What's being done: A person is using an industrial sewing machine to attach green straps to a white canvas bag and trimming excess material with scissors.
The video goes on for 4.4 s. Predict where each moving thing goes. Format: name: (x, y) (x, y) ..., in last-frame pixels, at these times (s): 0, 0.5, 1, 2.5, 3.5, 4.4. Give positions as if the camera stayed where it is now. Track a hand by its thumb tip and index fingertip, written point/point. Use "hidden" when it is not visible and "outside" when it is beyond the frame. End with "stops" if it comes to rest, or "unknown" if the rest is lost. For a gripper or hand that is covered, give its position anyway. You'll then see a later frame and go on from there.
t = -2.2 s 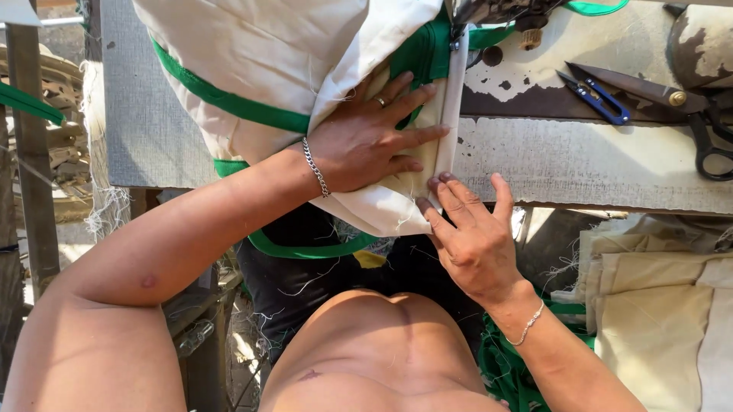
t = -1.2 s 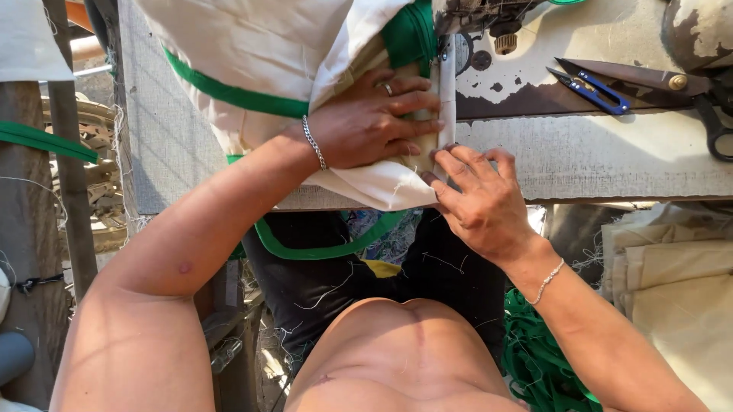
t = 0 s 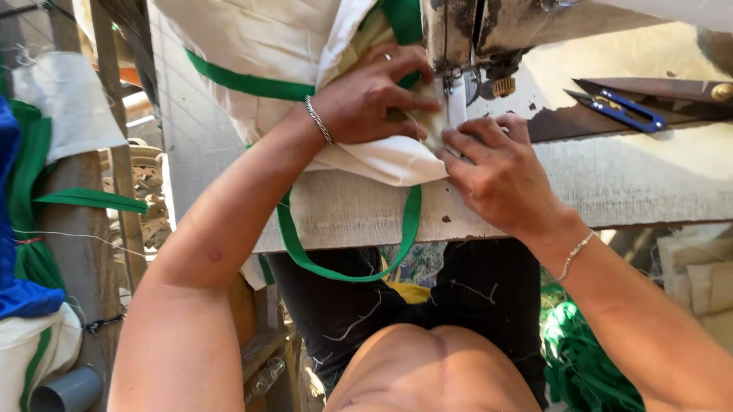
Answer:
white canvas bag with green straps: (309, 63) (304, 53) (317, 99) (254, 188) (293, 204) (296, 205)
left hand: (421, 131)/(440, 102) (420, 78)/(431, 47) (296, 81)/(255, 88) (224, 301)/(222, 300) (421, 240)/(441, 211) (395, 220)/(407, 213)
right hand: (439, 160)/(438, 144) (444, 136)/(444, 127) (433, 135)/(443, 128) (302, 263)/(301, 231) (419, 265)/(418, 234) (397, 260)/(406, 260)

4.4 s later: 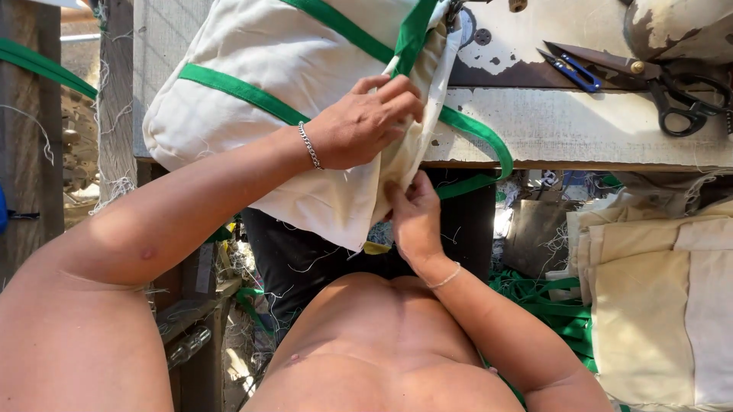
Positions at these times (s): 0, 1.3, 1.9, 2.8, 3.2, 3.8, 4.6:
white canvas bag with green straps: (304, 109) (314, 117) (323, 106) (341, 111) (343, 103) (354, 113) (354, 97)
left hand: (401, 134)/(418, 124) (431, 135)/(428, 119) (435, 112)/(438, 99) (443, 113)/(443, 102) (440, 119)/(446, 104) (451, 122)/(456, 71) (441, 108)/(456, 81)
right hand: (389, 184)/(397, 185) (441, 173)/(453, 149) (423, 142)/(415, 129) (461, 145)/(433, 129) (456, 146)/(440, 135) (467, 153)/(445, 137) (468, 136)/(447, 121)

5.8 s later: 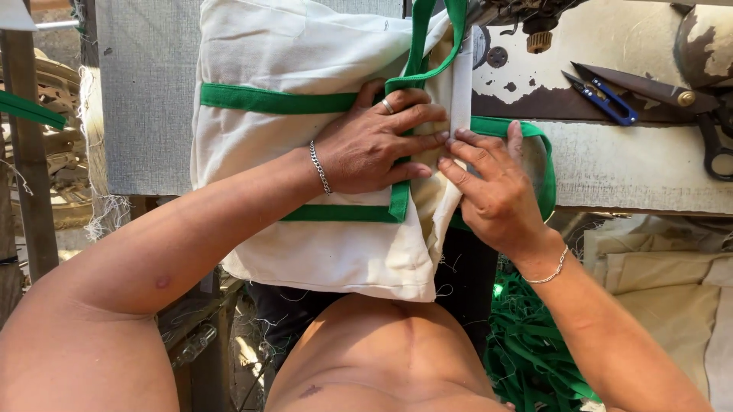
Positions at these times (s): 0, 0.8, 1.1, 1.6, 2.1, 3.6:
white canvas bag with green straps: (326, 149) (322, 145) (324, 129) (318, 117) (319, 133) (334, 133)
left hand: (432, 173)/(449, 139) (434, 154)/(458, 115) (435, 138)/(458, 100) (430, 127)/(453, 95) (394, 39)/(381, 39) (366, 148)/(377, 92)
right hand: (464, 175)/(442, 163) (464, 160)/(449, 152) (459, 143)/(450, 137) (454, 137)/(442, 130) (455, 131)/(444, 132) (463, 137)/(443, 128)

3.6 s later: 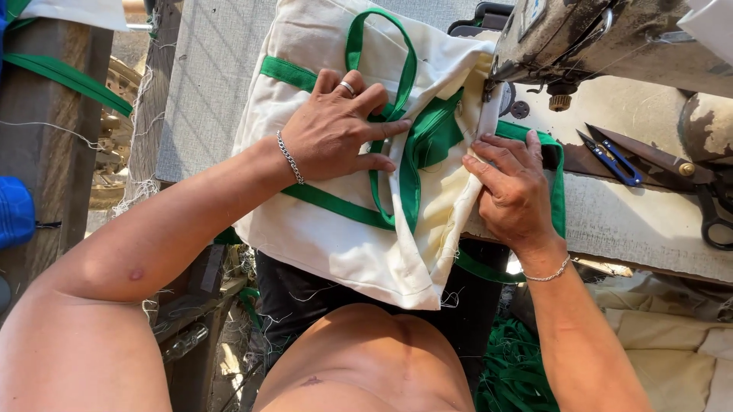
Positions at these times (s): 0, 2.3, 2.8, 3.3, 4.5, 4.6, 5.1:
white canvas bag with green straps: (361, 154) (357, 135) (357, 135) (360, 148) (363, 141) (365, 141) (364, 148)
left hand: (395, 170)/(411, 123) outside outside (489, 140)/(467, 159) (453, 123)/(442, 113) (471, 103)/(456, 97) (447, 178)/(479, 147)

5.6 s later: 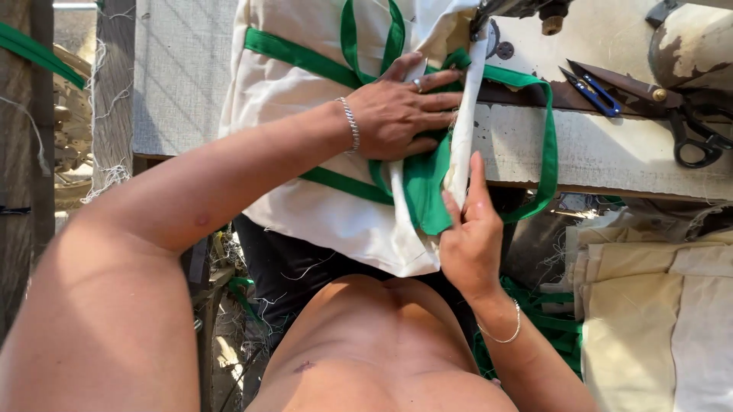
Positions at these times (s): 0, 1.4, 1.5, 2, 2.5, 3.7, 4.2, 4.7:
white canvas bag with green straps: (349, 132) (347, 127) (345, 125) (343, 123) (343, 125) (347, 104) stops
left hand: (439, 144)/(467, 115) (459, 122)/(471, 72) (457, 119)/(469, 71) (459, 104)/(474, 56) (460, 107)/(474, 58) (457, 143)/(467, 113) (439, 272)/(431, 219) (435, 264)/(437, 244)
right hand: (450, 204)/(478, 155) (452, 201)/(474, 163) (453, 204)/(466, 165) (452, 210)/(463, 166) (451, 213)/(459, 168) (454, 198)/(466, 149) (438, 221)/(465, 199) (450, 242)/(440, 229)

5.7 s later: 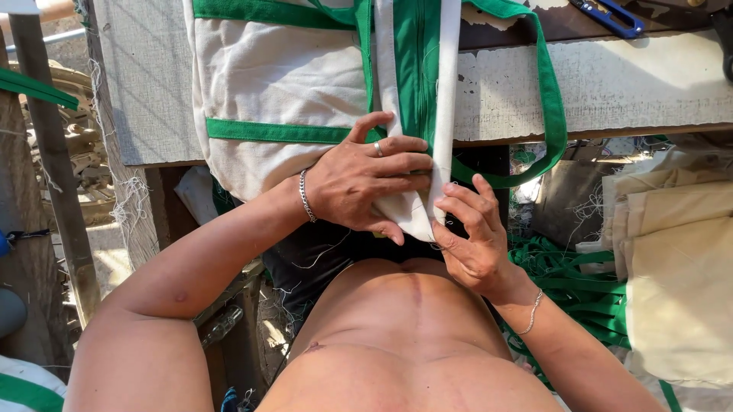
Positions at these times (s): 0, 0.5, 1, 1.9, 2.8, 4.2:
white canvas bag with green straps: (321, 86) (324, 87) (324, 90) (324, 80) (309, 76) (319, 71)
left hand: (402, 245)/(428, 181) (441, 181)/(434, 163) (460, 341)/(457, 290) (425, 184)/(436, 170) (401, 176)/(423, 170) (418, 123)/(441, 57)
right hand: (441, 224)/(431, 225) (444, 220)/(425, 214) (430, 234)/(439, 217) (438, 213)/(424, 210) (568, 58)/(606, 35) (437, 212)/(427, 200)

